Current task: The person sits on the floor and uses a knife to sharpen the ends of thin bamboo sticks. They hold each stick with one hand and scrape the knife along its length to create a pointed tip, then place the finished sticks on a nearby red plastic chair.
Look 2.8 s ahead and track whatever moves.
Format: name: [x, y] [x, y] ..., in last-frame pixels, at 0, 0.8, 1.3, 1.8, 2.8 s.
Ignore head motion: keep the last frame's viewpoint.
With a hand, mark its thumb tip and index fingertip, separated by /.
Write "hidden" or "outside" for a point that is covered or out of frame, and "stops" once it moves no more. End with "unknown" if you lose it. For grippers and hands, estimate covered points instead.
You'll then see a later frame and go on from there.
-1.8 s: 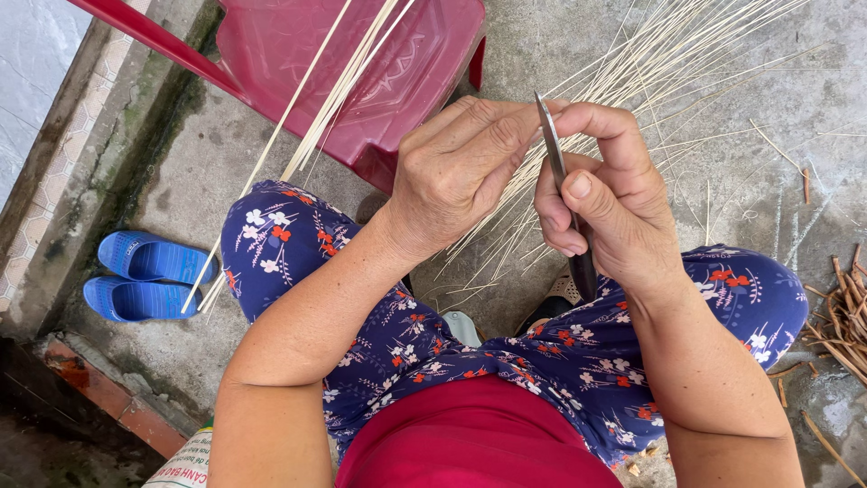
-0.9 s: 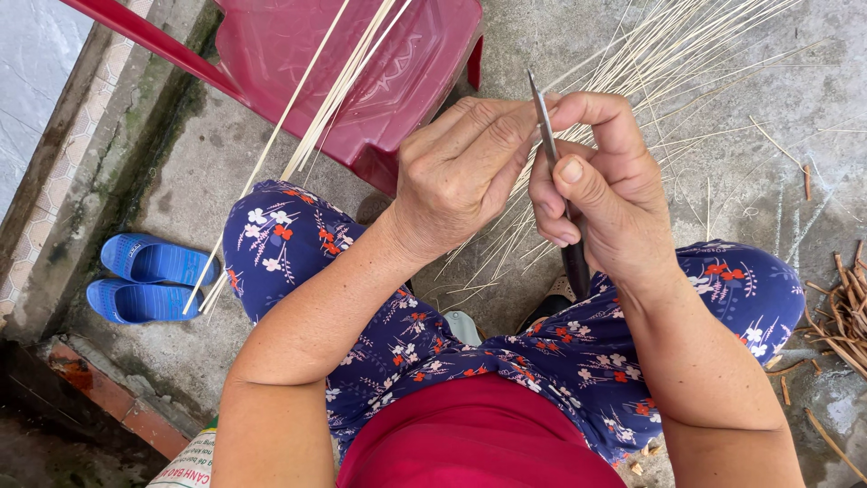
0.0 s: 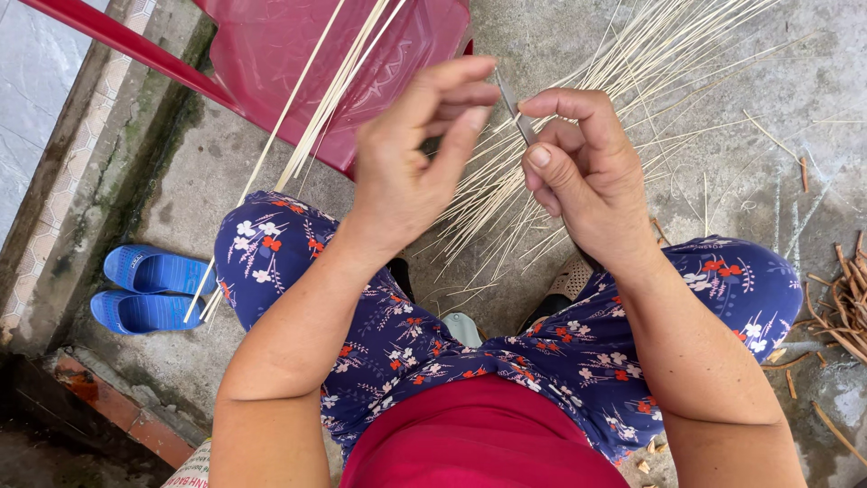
black-handled knife: [545, 169] [610, 139] [541, 162] [566, 151] [618, 106]
thin bamboo stick: [535, 95] [483, 163] [453, 212] [461, 225] [490, 225]
left hand: [483, 123]/[485, 78] [351, 259]/[344, 260] [435, 210]/[441, 164] [441, 263]/[460, 256] [509, 218]/[532, 220]
right hand: [532, 147]/[532, 107] [601, 92]/[614, 68] [515, 160]/[523, 122] [543, 147]/[547, 113] [597, 98]/[608, 60]

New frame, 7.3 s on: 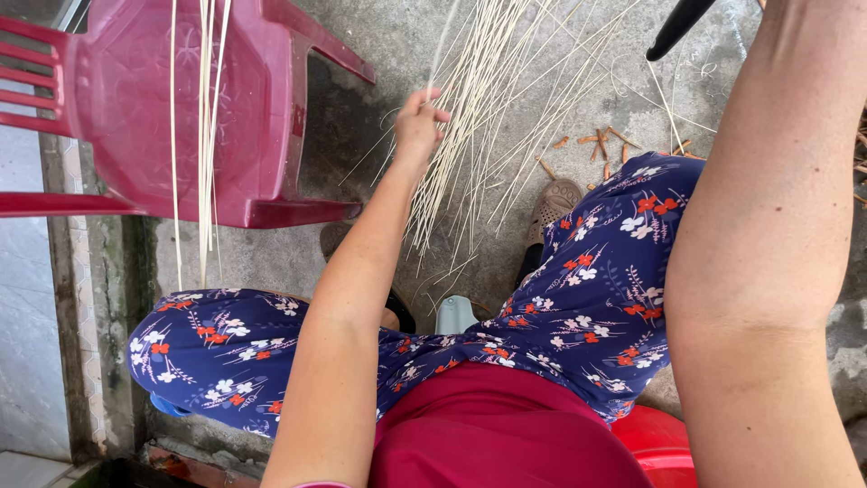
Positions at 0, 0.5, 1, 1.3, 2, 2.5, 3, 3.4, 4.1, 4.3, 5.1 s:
black-handled knife: hidden hidden outside [549, 12] [486, 0] [348, 175] [392, 140] [421, 109] [328, 192] [330, 206] [330, 205]
thin bamboo stick: [173, 129] [173, 129] [173, 129] [189, 131] [74, 260] [152, 104] [338, 153] [361, 135] [289, 119] [291, 100] [287, 100]
left hand: [434, 91]/[446, 72] [421, 126]/[406, 98] [164, 92]/[158, 83] [209, 137]/[187, 135] [27, 104]/[29, 106] [99, 26]/[123, 38] unknown

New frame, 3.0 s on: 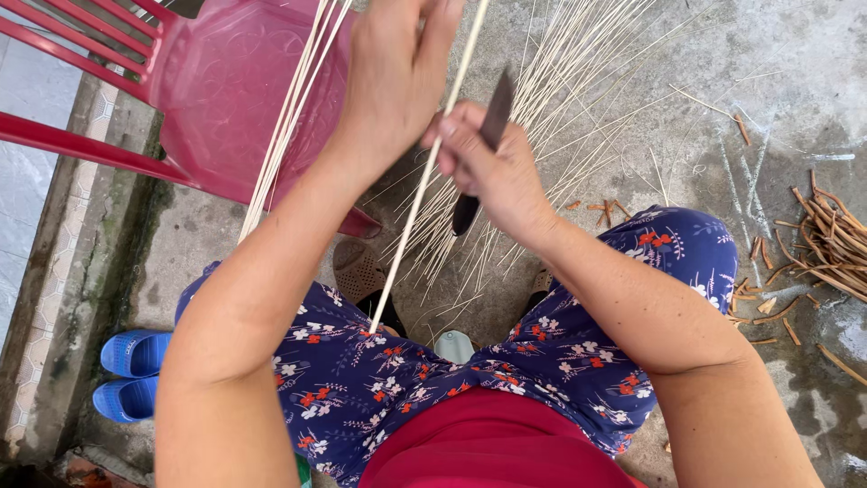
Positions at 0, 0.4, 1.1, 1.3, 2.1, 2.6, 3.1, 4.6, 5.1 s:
black-handled knife: [485, 149] [501, 134] [469, 165] [463, 179] [459, 180] [461, 179] [464, 175] [517, 94] [477, 141]
thin bamboo stick: [433, 152] [461, 139] [421, 105] [426, 90] [424, 89] [413, 85] [416, 86] [439, 149] [423, 168]
right hand: [444, 126]/[433, 152] [475, 88]/[467, 110] [472, 143]/[452, 82] [456, 156]/[442, 101] [453, 156]/[443, 108] [454, 152]/[446, 105] [459, 145]/[454, 111] [493, 86]/[514, 56] [450, 143]/[467, 104]

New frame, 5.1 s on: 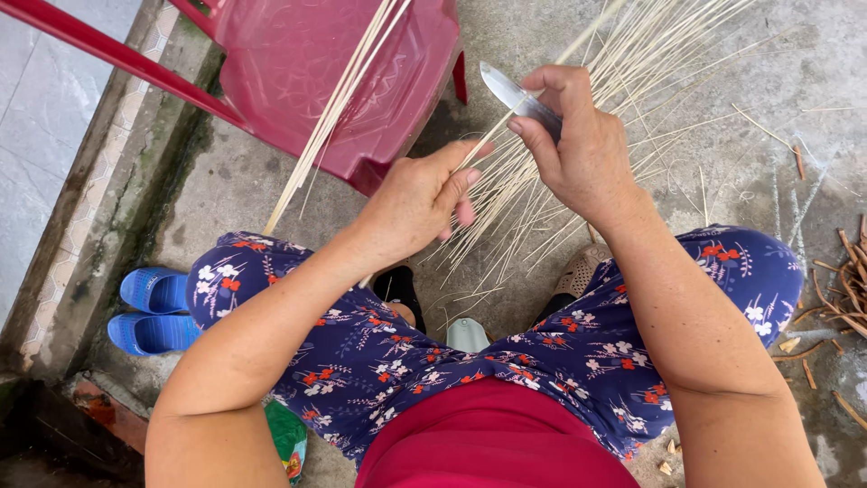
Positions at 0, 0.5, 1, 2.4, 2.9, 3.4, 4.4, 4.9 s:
black-handled knife: [545, 119] [650, 58] [543, 127] [561, 160] [576, 169] [589, 177] [551, 158] [545, 140]
thin bamboo stick: [488, 138] [485, 171] [461, 183] [450, 203] [404, 218] [423, 221] [498, 196] [471, 109]
thin split bamboo strip: hidden hidden hidden [467, 217] [531, 210] hidden hidden hidden
left hand: [477, 178]/[488, 144] [375, 287]/[397, 263] [477, 190]/[493, 163] [477, 169]/[494, 172] [434, 150]/[449, 136] [472, 150]/[484, 144] [494, 255]/[505, 238] [485, 141]/[464, 75]
right hand: [515, 118]/[542, 79] [618, 52]/[648, 21] [515, 131]/[547, 85] [524, 118]/[515, 136] unknown

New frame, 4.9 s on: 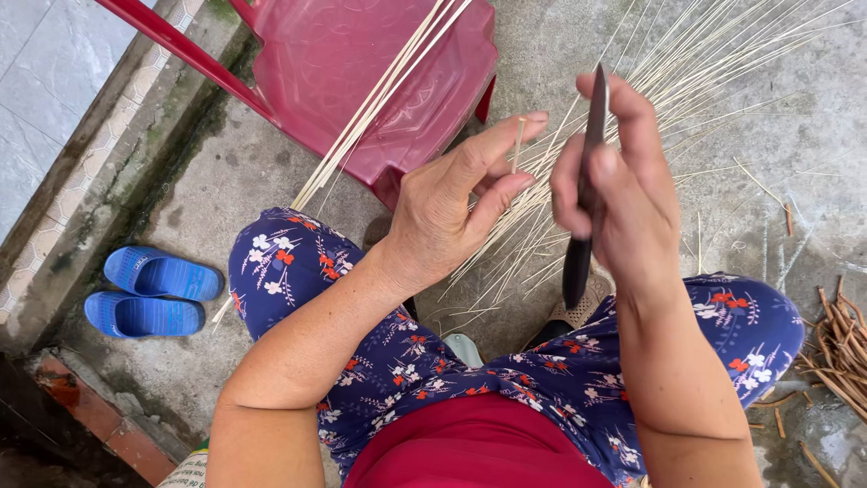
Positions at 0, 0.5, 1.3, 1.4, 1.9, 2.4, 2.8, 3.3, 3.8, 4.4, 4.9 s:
black-handled knife: [587, 187] [563, 232] [559, 240] [558, 241] [554, 239] [554, 241] [552, 241] [558, 241] [544, 240] [569, 190] [542, 178]
thin bamboo stick: [522, 149] [555, 145] [545, 142] [543, 142] [538, 139] [538, 140] [539, 142] [544, 151] [536, 139] [512, 160] [474, 174]
left hand: [527, 179]/[524, 119] [527, 202]/[541, 156] [523, 183]/[529, 139] [522, 184]/[529, 140] [520, 178]/[524, 140] [519, 176]/[525, 143] [519, 179]/[529, 149] [526, 183]/[528, 163] [506, 181]/[498, 149] [430, 288]/[425, 288] [466, 178]/[472, 155]
right hand: [604, 151]/[584, 98] [567, 207]/[543, 153] [574, 207]/[555, 144] [569, 208]/[553, 147] [564, 210]/[550, 156] [565, 212]/[550, 157] [564, 209]/[551, 156] [567, 201]/[555, 150] [525, 195]/[524, 152] [548, 147]/[570, 99] [510, 176]/[523, 137]

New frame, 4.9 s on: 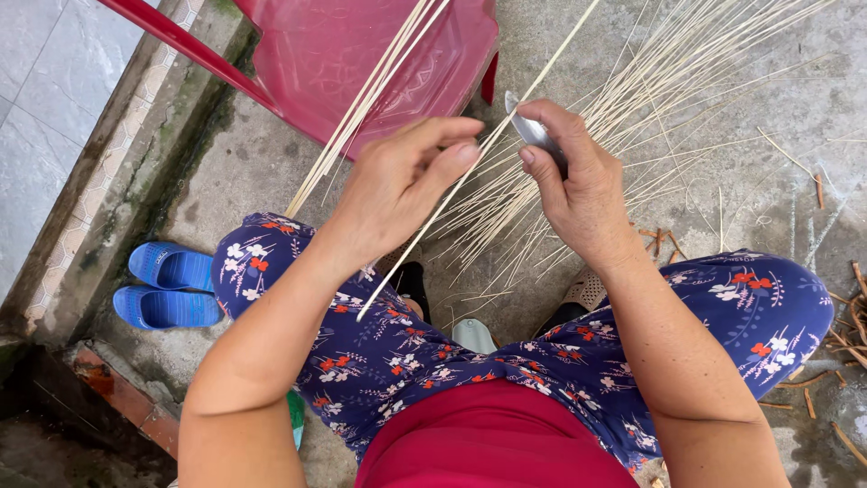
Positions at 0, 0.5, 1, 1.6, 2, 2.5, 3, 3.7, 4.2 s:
black-handled knife: [553, 152] [553, 166] [560, 163] [565, 162] [553, 167] [549, 171] [556, 161] [674, 166] [799, 234]
thin bamboo stick: [481, 152] [488, 176] [496, 195] [501, 196] [500, 198] [504, 191] [501, 193] [445, 198] [503, 215]
left hand: [471, 154]/[477, 130] [494, 152]/[505, 171] [486, 196]/[500, 214] [487, 210]/[504, 225] [496, 185]/[515, 204] [494, 192]/[507, 216] [486, 185]/[502, 205] [458, 172]/[467, 191] [507, 198]/[518, 193]
right hand: [519, 151]/[531, 109] [521, 165]/[552, 114] [524, 162]/[554, 110] [532, 167]/[549, 115] [522, 171]/[544, 117] [519, 173]/[555, 115] [527, 163]/[553, 114] [706, 91]/[717, 67] outside/[852, 210]

